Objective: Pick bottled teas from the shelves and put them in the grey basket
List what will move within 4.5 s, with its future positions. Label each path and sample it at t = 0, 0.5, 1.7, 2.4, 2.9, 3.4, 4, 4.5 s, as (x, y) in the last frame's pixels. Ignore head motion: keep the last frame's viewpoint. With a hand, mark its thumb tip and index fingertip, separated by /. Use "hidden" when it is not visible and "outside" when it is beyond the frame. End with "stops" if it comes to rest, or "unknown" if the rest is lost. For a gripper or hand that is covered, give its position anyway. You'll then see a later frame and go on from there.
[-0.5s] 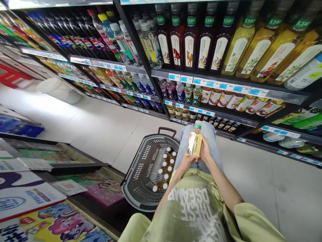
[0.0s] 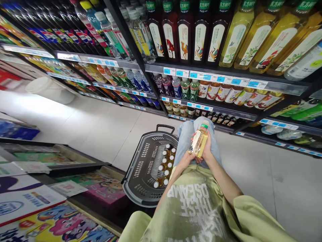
yellow bottled tea with white cap: (199, 142) (200, 143) (195, 143) (195, 144) (195, 144) (188, 152) (159, 164) (154, 170)
left hand: (196, 155)/(200, 160) (200, 158)/(199, 146) (192, 150)/(188, 142) stops
right hand: (207, 130)/(197, 131) (207, 130)/(195, 131) (201, 132)/(196, 131) (200, 132)/(195, 132) (200, 131)/(196, 132) (191, 142)/(190, 141) (161, 167)/(161, 163) (161, 168)/(161, 167)

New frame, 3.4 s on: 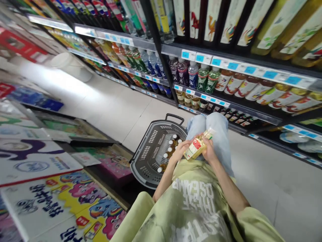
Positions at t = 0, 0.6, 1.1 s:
yellow bottled tea with white cap: (197, 147) (165, 152) (159, 156)
right hand: (202, 137)/(200, 136) (167, 155)/(166, 151) (166, 156)/(166, 154)

